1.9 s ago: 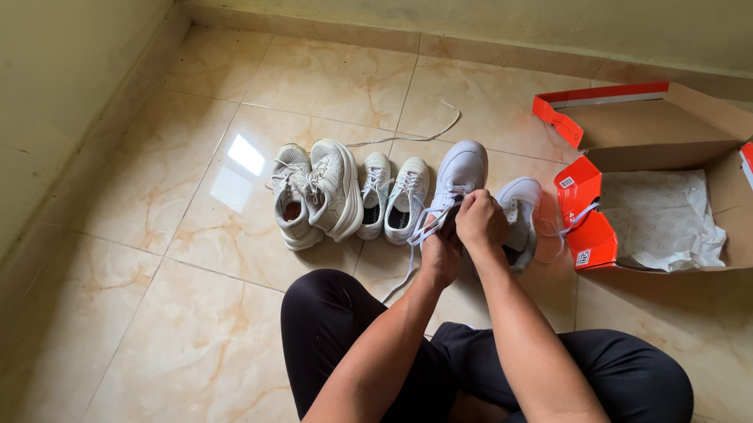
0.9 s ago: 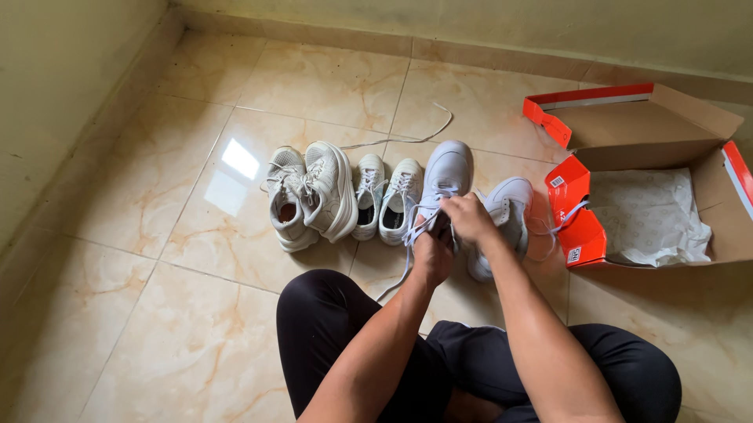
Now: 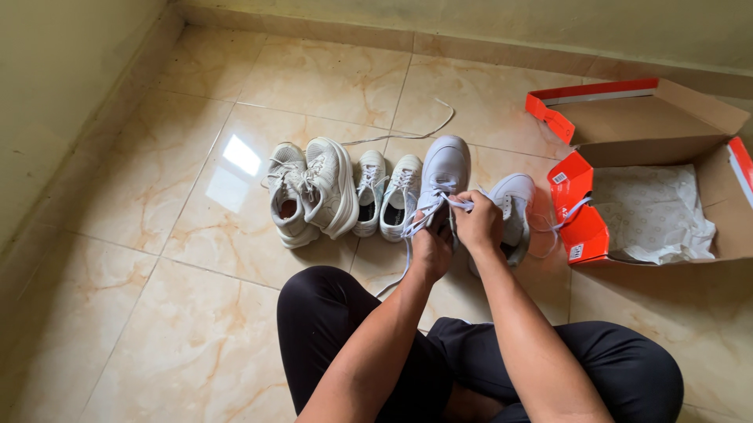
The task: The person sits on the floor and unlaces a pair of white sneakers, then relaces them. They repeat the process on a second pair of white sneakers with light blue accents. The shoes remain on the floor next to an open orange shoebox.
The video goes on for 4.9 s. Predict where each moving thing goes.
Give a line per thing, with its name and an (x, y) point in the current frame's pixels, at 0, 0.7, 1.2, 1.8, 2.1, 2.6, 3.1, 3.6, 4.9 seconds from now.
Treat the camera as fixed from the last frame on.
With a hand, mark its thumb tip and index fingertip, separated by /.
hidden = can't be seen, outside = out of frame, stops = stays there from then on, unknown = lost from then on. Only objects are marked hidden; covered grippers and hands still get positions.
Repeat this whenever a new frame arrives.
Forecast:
white shoelace: (445, 202) (448, 197) (464, 185) (459, 191) (460, 188) (434, 208) (450, 194) (439, 202) (438, 199)
right hand: (452, 199)/(459, 200) (451, 200)/(460, 197) (488, 166)/(494, 168) (484, 175)/(486, 178) (499, 157)/(506, 163) (447, 194)/(446, 191) (465, 179)/(471, 177) (447, 190)/(447, 191) (443, 181)/(439, 195)

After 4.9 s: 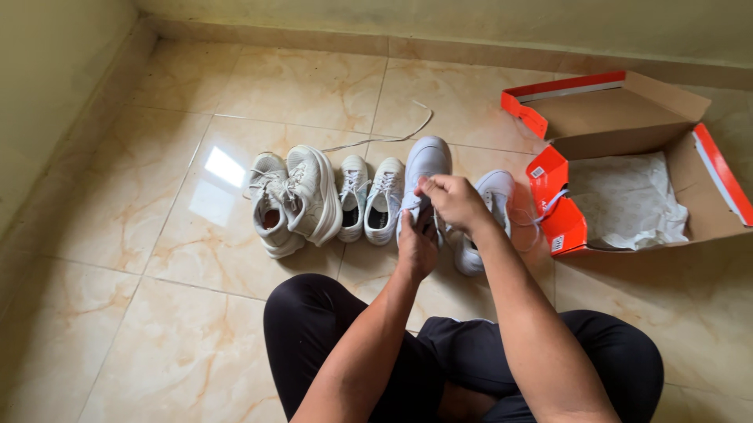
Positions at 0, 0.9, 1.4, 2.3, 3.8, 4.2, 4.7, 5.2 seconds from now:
white leather sneaker: (424, 186) (428, 188) (425, 187) (428, 224) (426, 244) (426, 246) (429, 243) (432, 243)
white shoelace: (418, 200) (444, 192) (440, 193) (427, 215) (429, 214) (430, 218) (433, 217) (444, 217)
left hand: (403, 212)/(422, 203) (407, 212)/(432, 207) (403, 209)/(421, 203) (444, 209)/(440, 224) (428, 219)/(423, 210) (429, 230)/(415, 206) (419, 220)/(416, 215) (430, 227)/(426, 211)
right hand: (422, 182)/(419, 196) (463, 166)/(454, 177) (445, 176)/(443, 187) (439, 214)/(440, 205) (433, 222)/(434, 202) (436, 222)/(439, 211) (435, 221)/(440, 217) (461, 202)/(454, 206)

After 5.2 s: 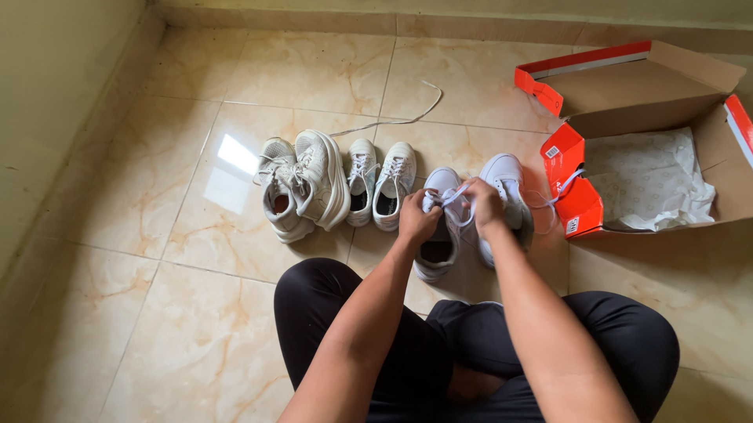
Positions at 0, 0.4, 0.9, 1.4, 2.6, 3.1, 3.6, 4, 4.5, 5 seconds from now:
white shoelace: (452, 199) (436, 204) (440, 202) (444, 206) (441, 203) (449, 206) stops
left hand: (437, 209)/(433, 192) (439, 210)/(437, 203) (440, 207)/(428, 198) (434, 203)/(430, 196) (429, 199)/(425, 199) (432, 198)/(428, 198) (426, 197)/(422, 197) (435, 206)/(428, 203) stops
right hand: (470, 184)/(462, 188) (442, 190)/(442, 190) (444, 200)/(443, 196) (445, 186)/(450, 196) (447, 202)/(450, 200) (453, 196)/(461, 190) (456, 181)/(461, 180) (461, 179)/(463, 181) (454, 201)/(460, 201) (463, 181)/(466, 181)

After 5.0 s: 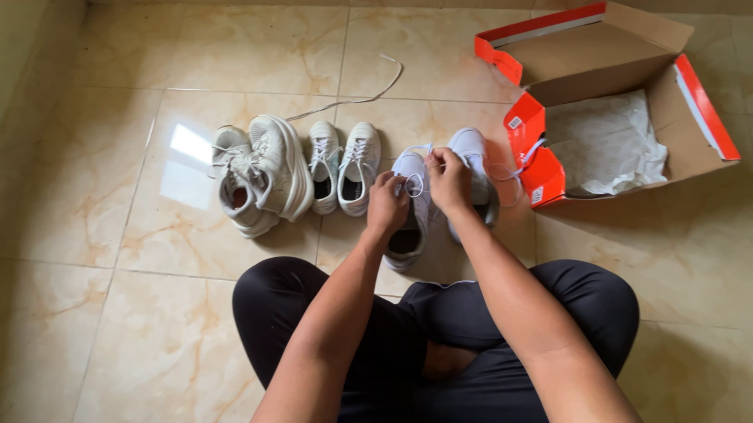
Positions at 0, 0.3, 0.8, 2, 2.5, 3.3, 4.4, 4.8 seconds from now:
white shoelace: (415, 181) (417, 181) (415, 179) (415, 178) (418, 175) (418, 164) (421, 171) (414, 178)
left hand: (404, 191)/(403, 179) (405, 191)/(405, 180) (409, 192)/(409, 183) (402, 186)/(398, 170) (408, 194)/(405, 185) (398, 181)/(398, 181) (404, 201)/(394, 171) (396, 190)/(390, 171)
right hand: (427, 159)/(430, 159) (419, 180)/(426, 179) (429, 163)/(423, 166) (418, 179)/(421, 176) (422, 171)/(424, 173) (412, 181)/(413, 184) (411, 178)/(408, 180) (425, 169)/(423, 173)

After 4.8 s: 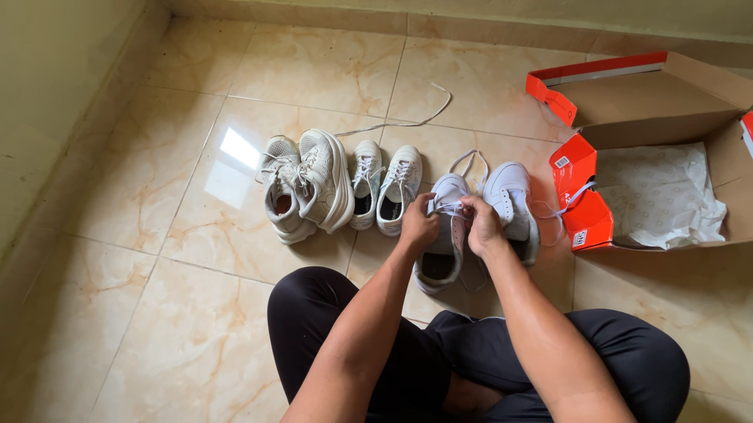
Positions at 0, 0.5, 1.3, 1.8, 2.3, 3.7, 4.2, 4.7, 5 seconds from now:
white shoelace: (454, 206) (452, 201) (457, 190) (466, 189) (474, 191) (466, 196) (466, 210) (461, 196) (471, 195)
left hand: (435, 215)/(431, 196) (425, 210)/(424, 203) (427, 209)/(425, 203) (427, 211)/(426, 205) (434, 209)/(431, 207) (439, 217)/(438, 212) (441, 220)/(439, 215) (432, 206)/(430, 201) (456, 216)/(447, 216)
right hand: (466, 198)/(464, 202) (459, 191)/(451, 195) (475, 177)/(470, 180) (502, 172)/(498, 175) (529, 161)/(519, 173) (469, 191)/(473, 175) (480, 182)/(480, 182) (461, 206)/(458, 191) (456, 215)/(457, 212)

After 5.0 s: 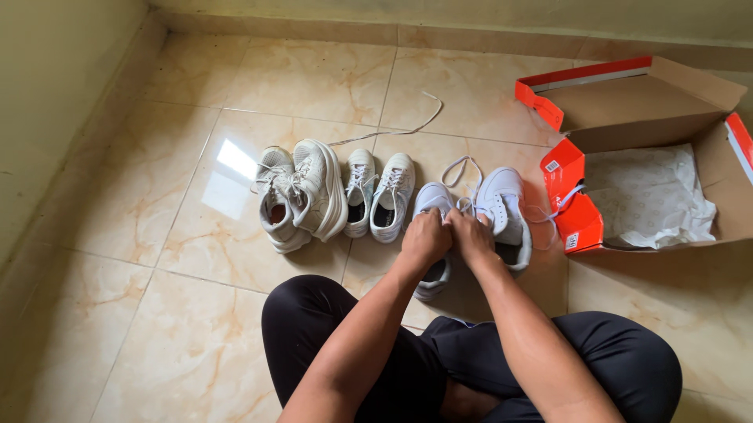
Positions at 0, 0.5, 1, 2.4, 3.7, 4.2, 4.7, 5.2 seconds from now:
white shoelace: (461, 200) (456, 209) (459, 215) (465, 206) (468, 211) (443, 217) (460, 215) (457, 211)
left hand: (447, 221)/(438, 221) (436, 229)/(431, 232) (426, 225)/(424, 224) (427, 217)/(424, 218) (433, 217)/(427, 216) stops
right hand: (448, 220)/(449, 217) (450, 214)/(445, 222) (465, 199)/(464, 209) (481, 188)/(476, 198) (518, 183)/(512, 186) (440, 204)/(442, 196) (465, 196)/(460, 202) (471, 183)/(478, 165)

